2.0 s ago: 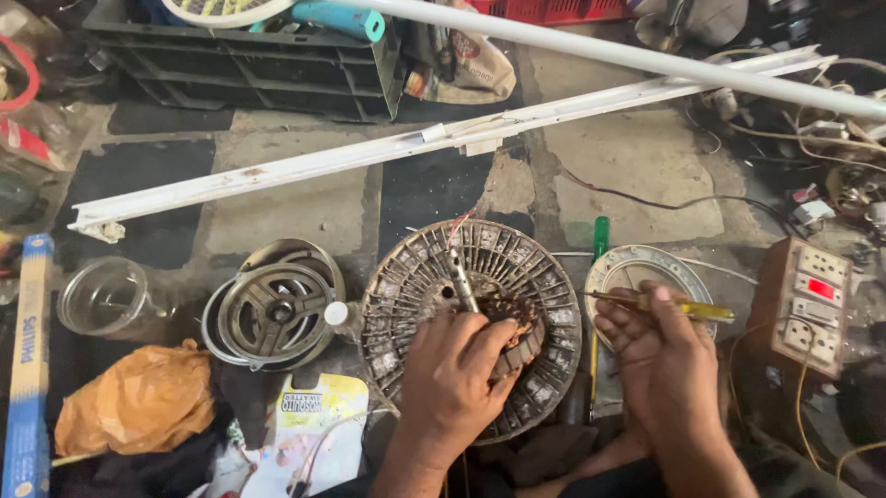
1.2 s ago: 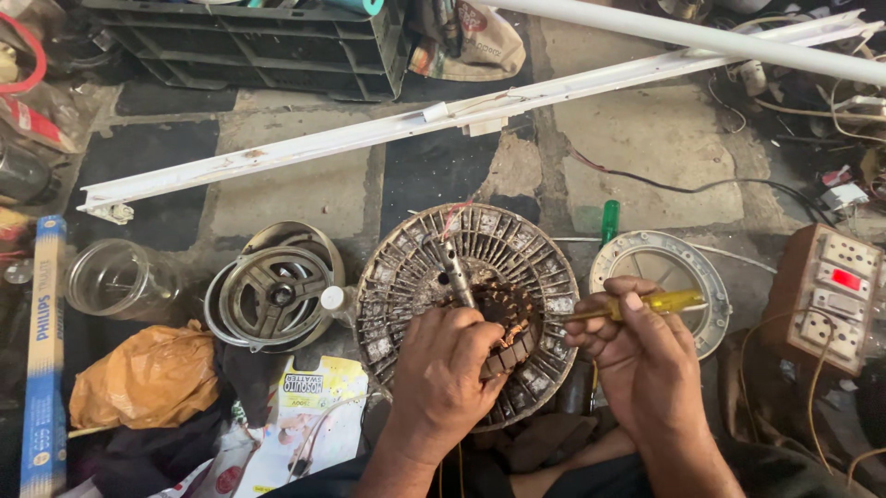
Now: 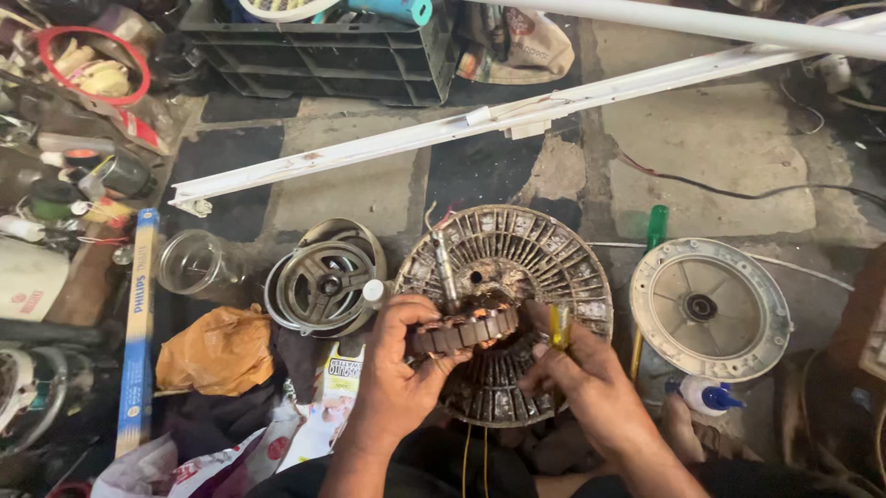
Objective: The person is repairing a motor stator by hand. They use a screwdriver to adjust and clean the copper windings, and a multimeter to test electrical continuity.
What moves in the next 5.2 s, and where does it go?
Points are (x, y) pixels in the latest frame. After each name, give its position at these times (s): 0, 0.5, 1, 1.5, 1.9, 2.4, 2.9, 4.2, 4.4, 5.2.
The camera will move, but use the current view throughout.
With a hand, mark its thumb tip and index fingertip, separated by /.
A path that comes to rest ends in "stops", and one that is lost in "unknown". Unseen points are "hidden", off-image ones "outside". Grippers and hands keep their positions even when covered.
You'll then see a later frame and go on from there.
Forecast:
motor stator with copper windings and shaft: (465, 326) (490, 334) (499, 339) (498, 338) (490, 324) (484, 309) (480, 310) (467, 316) stops
yellow tester screwdriver: (558, 329) (586, 333) (593, 326) (593, 326) (588, 327) (601, 323) (581, 376) (561, 328) (591, 352) (542, 291)
left hand: (467, 353)/(436, 319) (492, 359)/(453, 329) (489, 364)/(463, 332) (492, 359)/(460, 327) (493, 350)/(453, 319) (485, 338)/(466, 285) (473, 337)/(464, 284) (473, 340)/(459, 293) stops
right hand: (543, 351)/(534, 314) (560, 348)/(554, 306) (572, 349)/(559, 311) (570, 345)/(559, 312) (567, 347)/(557, 307) (596, 326)/(569, 309) (565, 381)/(555, 347) (514, 309)/(517, 308) (557, 331)/(558, 326) (507, 290)/(522, 294)

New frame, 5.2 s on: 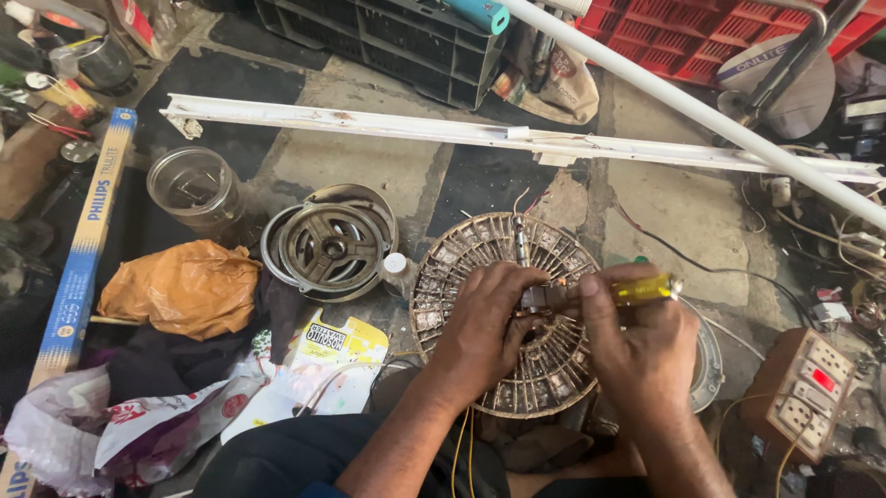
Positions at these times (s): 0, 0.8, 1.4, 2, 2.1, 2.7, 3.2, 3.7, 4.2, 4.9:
motor stator with copper windings and shaft: (537, 297) (538, 291) (535, 291) (541, 303) (546, 303) (547, 304) (548, 309) (552, 316) (543, 316) (535, 312)
yellow tester screwdriver: (623, 292) (658, 290) (618, 301) (614, 319) (627, 321) (675, 312) (667, 304) (667, 308) (647, 312) (652, 307)
left hand: (536, 323)/(544, 273) (532, 319)/(541, 269) (537, 314)/(536, 268) (563, 330)/(552, 283) (555, 327)/(543, 285) (542, 330)/(540, 286) (541, 337)/(552, 293) (543, 343)/(554, 301) (536, 341)/(537, 303) (523, 338)/(537, 296)
right hand: (591, 284)/(598, 291) (626, 271)/(621, 274) (601, 303)/(585, 298) (595, 313)/(580, 321) (602, 312)/(589, 314) (715, 294)/(665, 288) (696, 296)/(654, 277) (701, 299)/(656, 289) (667, 315)/(648, 308) (680, 300)/(645, 290)

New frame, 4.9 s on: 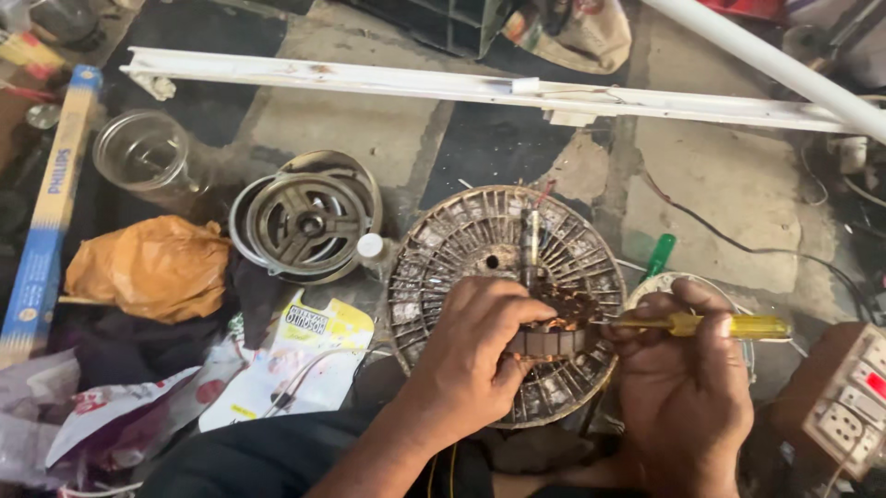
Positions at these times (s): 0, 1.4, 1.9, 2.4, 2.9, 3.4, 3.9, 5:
yellow tester screwdriver: (695, 325) (697, 335) (695, 367) (662, 395) (731, 393) (682, 357) (657, 429) (657, 388)
left hand: (527, 357)/(545, 311) (556, 358)/(533, 299) (549, 360)/(539, 309) (534, 364)/(546, 314) (544, 363)/(537, 307) (536, 362)/(544, 314) (541, 367)/(546, 317) (536, 372)/(537, 322)
right hand: (733, 319)/(686, 303) (710, 333)/(685, 297) (675, 365)/(669, 319) (618, 376)/(623, 354) (675, 362)/(675, 345) (637, 360)/(643, 332) (582, 372)/(610, 363) (607, 370)/(623, 349)

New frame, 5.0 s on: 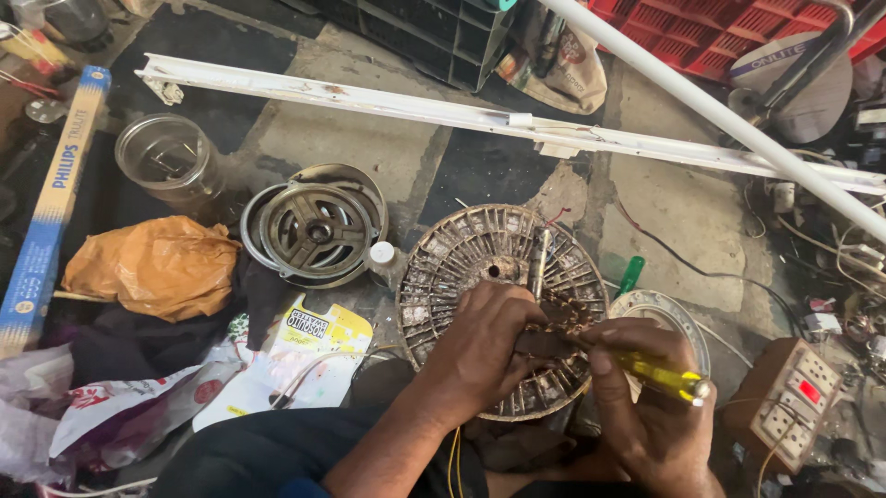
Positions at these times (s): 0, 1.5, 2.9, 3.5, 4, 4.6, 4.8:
yellow tester screwdriver: (644, 368) (729, 356) (613, 320) (637, 314) (634, 343) (641, 340) (641, 338)
left hand: (531, 362)/(538, 314) (530, 353)/(524, 306) (554, 359)/(553, 298) (556, 361)/(557, 309) (573, 362)/(548, 308) (571, 374)/(549, 315) (569, 372)/(543, 314)
right hand: (600, 355)/(615, 335) (709, 340)/(714, 331) (586, 326)/(575, 303) (618, 328)/(598, 308) (612, 343)/(599, 321) (620, 343)/(598, 331) (622, 343)/(598, 330)

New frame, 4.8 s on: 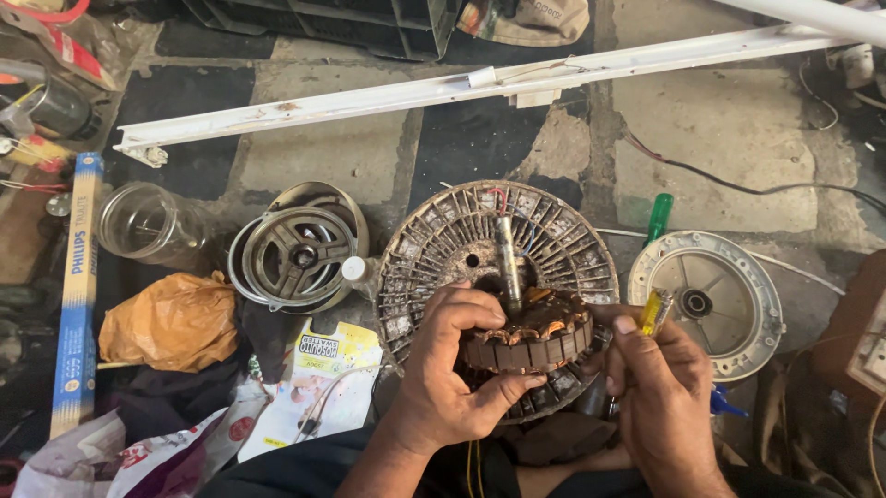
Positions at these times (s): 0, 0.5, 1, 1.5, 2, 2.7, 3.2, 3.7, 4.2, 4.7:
motor stator with copper windings and shaft: (527, 336) (530, 339) (533, 339) (528, 335) (516, 346) (520, 355) (523, 357) (506, 350) (500, 345) (502, 340)
yellow tester screwdriver: (651, 315) (653, 317) (653, 315) (654, 314) (648, 317) (647, 315) (647, 314) (623, 314) (576, 325) (571, 323)
left hand: (541, 381)/(496, 321) (540, 383)/(496, 324) (538, 385)/(493, 323) (532, 381)/(491, 318) (531, 398)/(507, 317) (542, 410)/(524, 346) (542, 411)/(523, 348) (513, 401)/(500, 337) (491, 387)/(485, 317) (489, 374)/(494, 305)
right hand: (627, 325)/(601, 313) (629, 323)/(602, 317) (631, 322)/(603, 318) (630, 323)/(602, 319) (628, 329)/(596, 322) (626, 321)/(593, 319) (628, 322)/(596, 316) (602, 324)/(577, 310) (569, 331)/(541, 321) (564, 338)/(537, 323)

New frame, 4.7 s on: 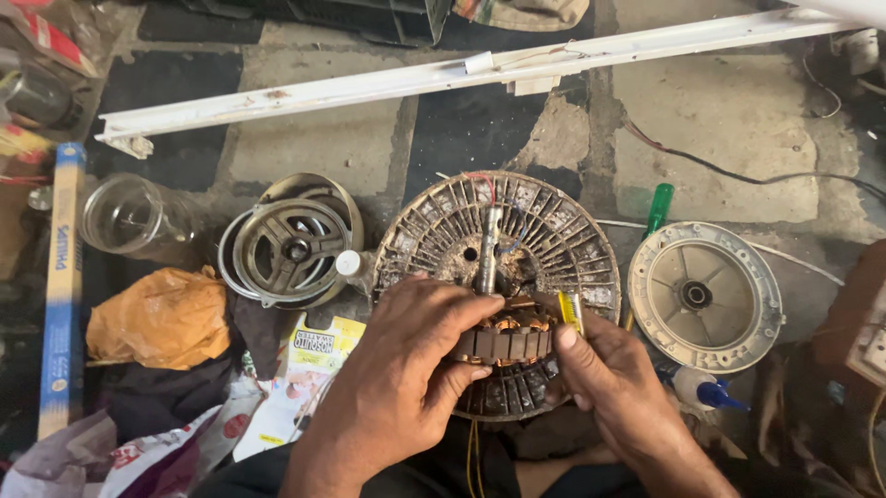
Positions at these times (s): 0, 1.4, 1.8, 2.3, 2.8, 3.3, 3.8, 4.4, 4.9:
motor stator with copper windings and shaft: (498, 333) (505, 354) (514, 357) (506, 356) (505, 358) (506, 358) (508, 361) (503, 361) (500, 362)
yellow tester screwdriver: (570, 314) (698, 328) (673, 378) (647, 422) (646, 423) (577, 443) (681, 424) (640, 409) (630, 383)
left hand: (485, 372)/(491, 299) (512, 400)/(488, 346) (508, 402)/(491, 349) (500, 402)/(485, 346) (494, 401)/(489, 351) (494, 399)/(486, 356) stops
right hand: (563, 330)/(534, 313) (715, 303)/(665, 307) (670, 384)/(668, 369) (618, 393)/(634, 365) (609, 396)/(621, 375) (553, 446)/(595, 431) (647, 411)/(661, 395) (591, 385)/(600, 379) (573, 362)/(582, 350)

